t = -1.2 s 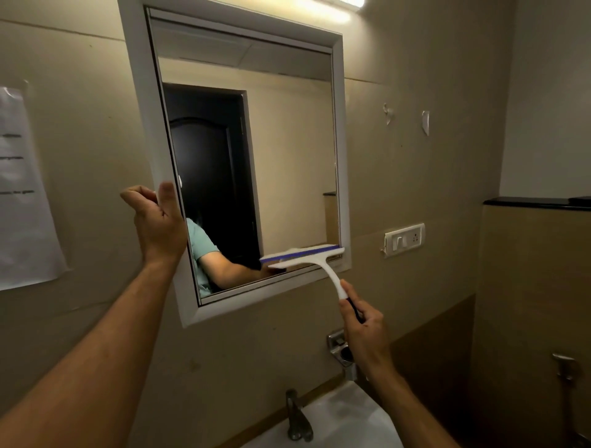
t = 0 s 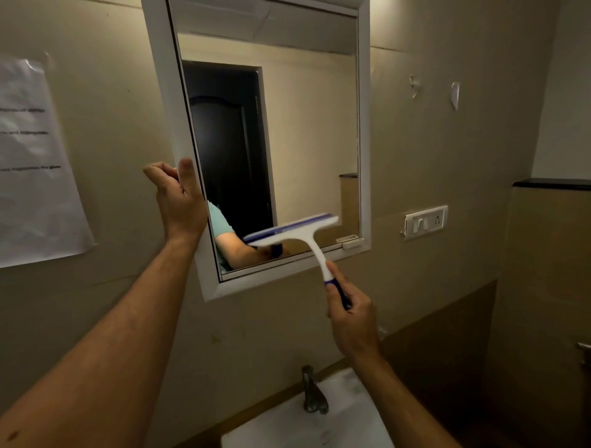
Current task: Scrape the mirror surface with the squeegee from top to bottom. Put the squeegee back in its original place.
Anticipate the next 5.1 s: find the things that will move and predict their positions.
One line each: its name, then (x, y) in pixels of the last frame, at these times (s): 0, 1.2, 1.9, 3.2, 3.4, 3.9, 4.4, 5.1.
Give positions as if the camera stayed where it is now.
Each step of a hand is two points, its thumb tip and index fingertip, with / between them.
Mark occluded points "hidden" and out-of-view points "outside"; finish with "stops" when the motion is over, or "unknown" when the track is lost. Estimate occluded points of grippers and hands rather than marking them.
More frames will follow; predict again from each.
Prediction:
white and blue squeegee: (314, 247) (285, 282) (289, 264) (239, 251) (198, 269) (14, 414) outside outside
left hand: (183, 158)/(176, 176) (172, 164)/(177, 175) (176, 162)/(177, 176) (128, 254)/(123, 239) (89, 285)/(80, 263) outside outside outside
right hand: (329, 286)/(330, 260) (295, 324)/(298, 295) (298, 307)/(302, 279) (239, 304)/(251, 265) (196, 325)/(211, 282) outside/(27, 421) outside outside

